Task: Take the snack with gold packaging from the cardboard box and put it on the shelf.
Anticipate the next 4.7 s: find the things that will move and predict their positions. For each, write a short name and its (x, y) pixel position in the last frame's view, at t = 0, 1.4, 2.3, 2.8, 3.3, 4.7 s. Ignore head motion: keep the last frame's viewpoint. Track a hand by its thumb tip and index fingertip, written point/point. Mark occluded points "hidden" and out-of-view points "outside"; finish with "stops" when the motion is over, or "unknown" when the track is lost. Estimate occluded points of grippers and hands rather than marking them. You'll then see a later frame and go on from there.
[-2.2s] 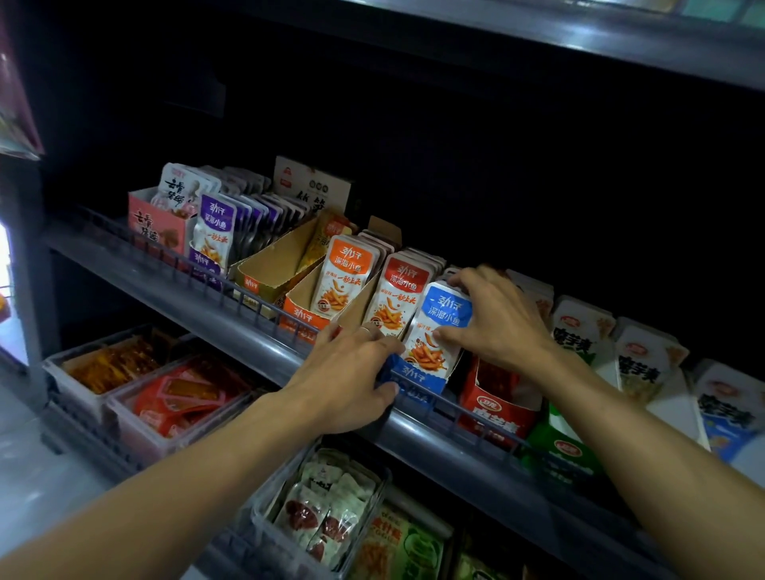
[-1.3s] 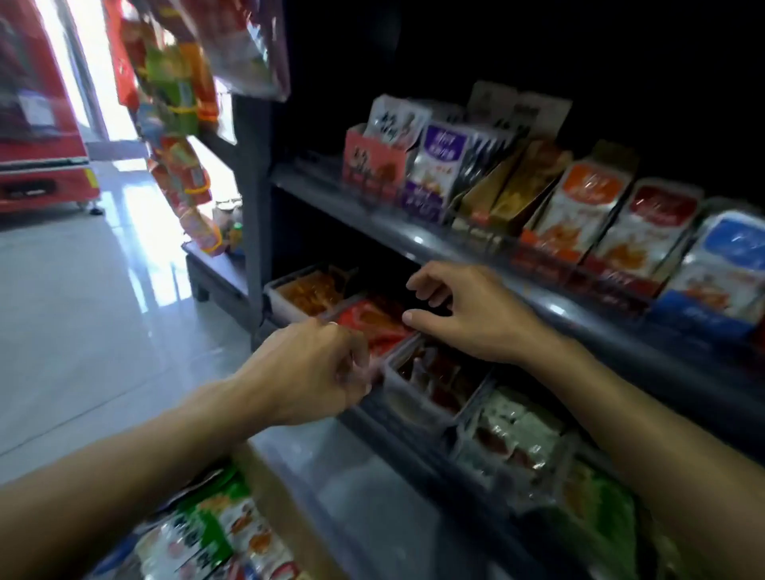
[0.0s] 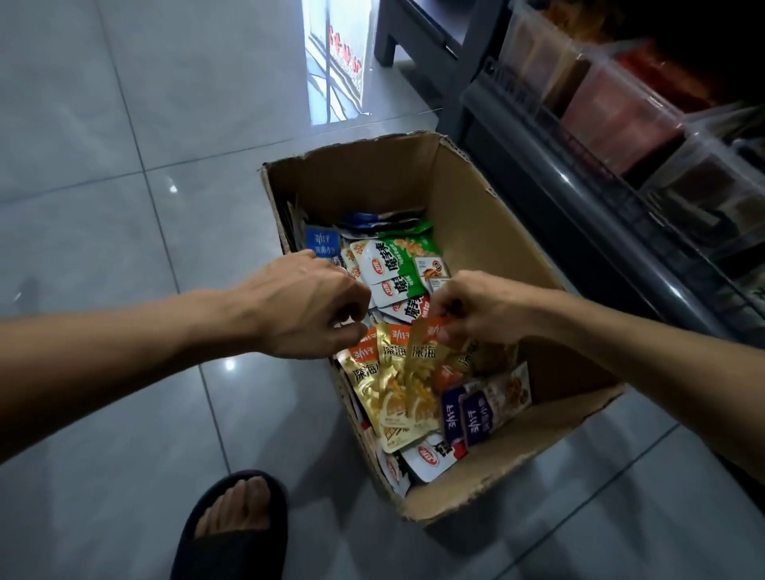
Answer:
gold snack packet: hidden (396, 146) outside outside outside hidden
gold snack packet: (426, 359) (532, 238) (709, 104) outside outside hidden
orange and white snack packets: hidden (512, 134) outside hidden hidden hidden
left hand: (372, 320)/(350, 323) (412, 163)/(416, 161) (753, 38)/(709, 78) outside unknown
right hand: (435, 336)/(436, 335) (527, 162)/(523, 167) outside outside unknown

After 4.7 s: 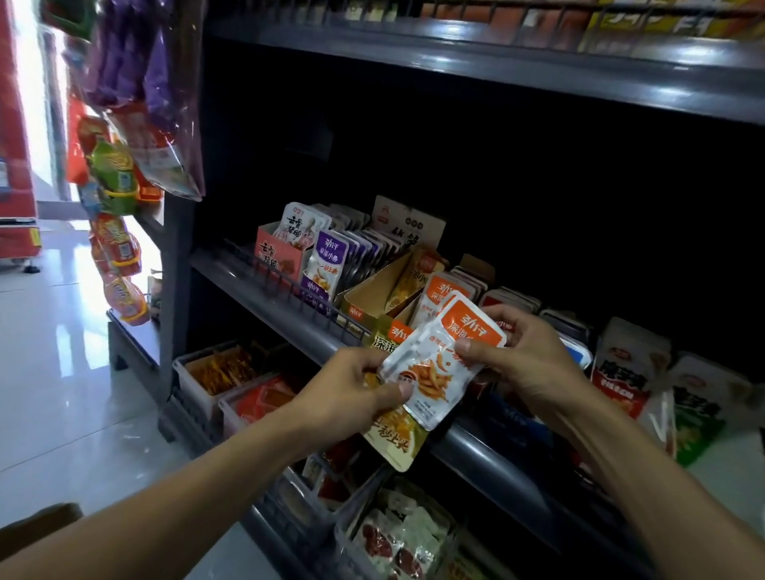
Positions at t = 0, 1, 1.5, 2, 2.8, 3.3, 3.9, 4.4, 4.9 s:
gold snack packet: (385, 347) (328, 293) (336, 295) (330, 294) (319, 294) (322, 293) (377, 263) (400, 267) (404, 288)
gold snack packet: (396, 431) (351, 336) (357, 342) (348, 343) (333, 327) (330, 304) (383, 265) (403, 269) (407, 290)
orange and white snack packets: (440, 359) (446, 299) (438, 314) (439, 317) (421, 302) stops
left hand: (414, 384)/(411, 380) (336, 329)/(338, 314) (344, 333)/(345, 318) (337, 333)/(339, 318) (316, 320)/(329, 290) (297, 310)/(308, 301) (341, 288)/(343, 272) (356, 305)/(366, 293) (355, 317)/(369, 295)
right hand: (452, 348)/(465, 319) (441, 287)/(458, 271) (427, 313)/(453, 279) (446, 291)/(466, 277) (332, 301)/(349, 267) (338, 283)/(344, 282) (387, 251)/(400, 243) (401, 244)/(417, 235) (405, 275)/(416, 260)

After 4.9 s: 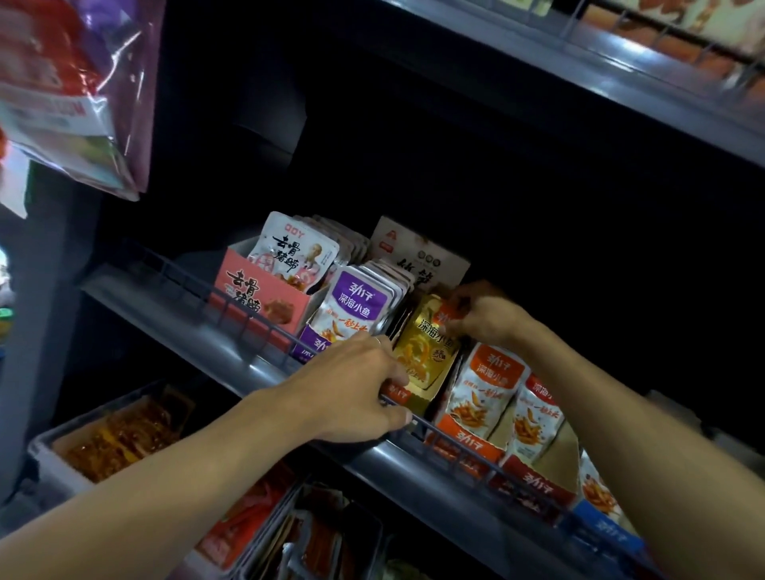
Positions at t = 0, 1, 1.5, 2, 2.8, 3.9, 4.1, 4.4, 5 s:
left hand: (418, 408)/(417, 367) (414, 399)/(410, 369) (339, 469)/(335, 433) outside unknown
right hand: (433, 328)/(443, 308) (429, 316)/(438, 292) (367, 405)/(385, 369) outside unknown

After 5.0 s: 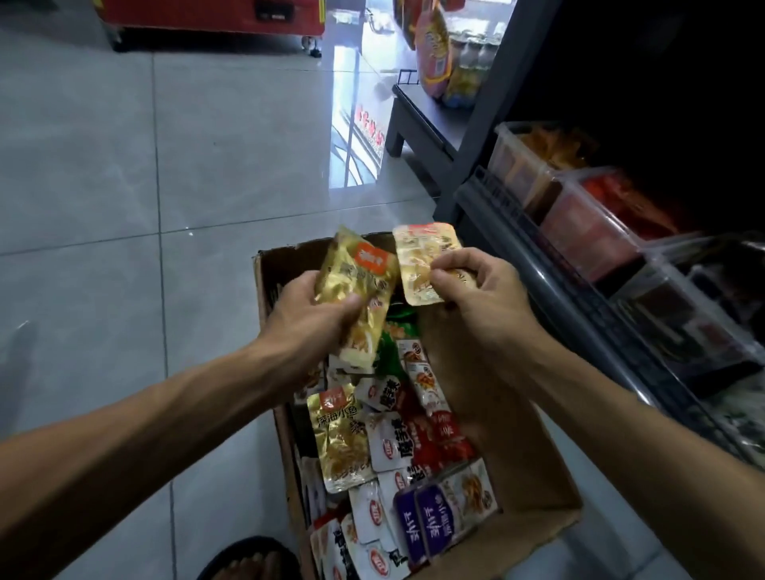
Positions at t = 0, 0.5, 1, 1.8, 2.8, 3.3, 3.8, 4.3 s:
gold snack packet: (341, 257) (280, 147) (270, 157) (669, 155) hidden hidden hidden hidden
gold snack packets: (428, 263) (298, 215) (280, 220) (627, 174) hidden hidden hidden hidden
green and white snack packets: (388, 349) (388, 349) (371, 321) (659, 255) hidden hidden hidden hidden
left hand: (358, 296)/(352, 285) (319, 223)/(296, 201) (314, 237)/(297, 211) (615, 235)/(631, 265) unknown
right hand: (432, 278)/(426, 270) (374, 330)/(368, 300) (372, 304)/(378, 318) (711, 198)/(690, 227) unknown

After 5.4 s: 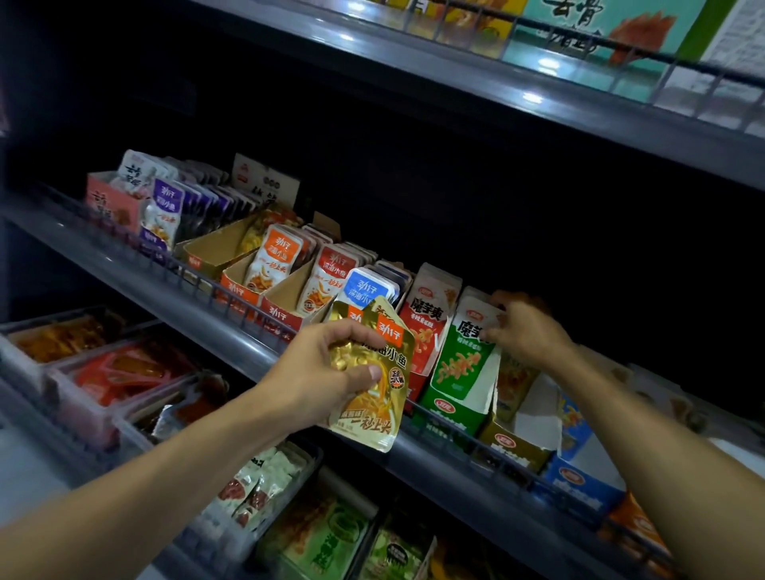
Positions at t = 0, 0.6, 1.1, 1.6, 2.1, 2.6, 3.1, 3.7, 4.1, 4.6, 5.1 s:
gold snack packet: (380, 306) (390, 308) (341, 294) (179, 230) (90, 198) (115, 213) (117, 204) (113, 203) (119, 209) (131, 222) (170, 227)
gold snack packets: (371, 380) (363, 383) (312, 374) (196, 309) (148, 256) (167, 252) (261, 203) (252, 221) (255, 248) (264, 252) hidden
left hand: (380, 374)/(386, 351) (375, 381)/(345, 274) (319, 377)/(318, 320) (164, 303)/(157, 238) (85, 247)/(94, 208) (113, 242)/(125, 231) (119, 215)/(120, 204) (118, 213)/(114, 203) (122, 219)/(120, 207) (130, 233)/(133, 222) (170, 243)/(175, 228)
right hand: (475, 330)/(484, 302) (440, 303)/(451, 284) (319, 347)/(332, 328) (205, 291)/(223, 261) (139, 222)/(165, 234) (172, 232)/(178, 226) (251, 182)/(266, 172) (237, 191)/(256, 188) (248, 231)/(261, 215) (263, 226)/(279, 213) (175, 200)/(190, 195)

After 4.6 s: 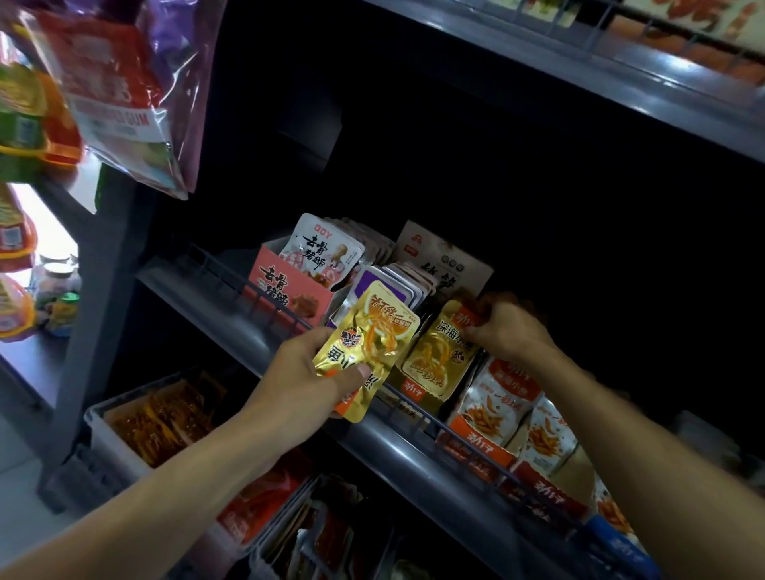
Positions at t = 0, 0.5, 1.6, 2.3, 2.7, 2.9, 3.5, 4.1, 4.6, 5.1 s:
gold snack packet: (367, 348) (426, 364) (428, 336) (487, 313) (443, 350) stops
left hand: (369, 365)/(368, 347) (424, 387)/(426, 363) (441, 350)/(435, 329) (426, 375)/(425, 353) (428, 400)/(430, 365) (424, 400)/(430, 363) (417, 397)/(421, 363) (421, 397)/(428, 359) (417, 397)/(423, 364) (413, 397)/(424, 357)
right hand: (458, 326)/(472, 308) (448, 334)/(448, 317) (463, 372)/(454, 352) (518, 288)/(521, 285) (454, 327)/(457, 324) (456, 322)/(464, 311) (456, 329)/(469, 307) (428, 356)/(461, 318) (434, 349)/(465, 322) (435, 348)/(465, 306)

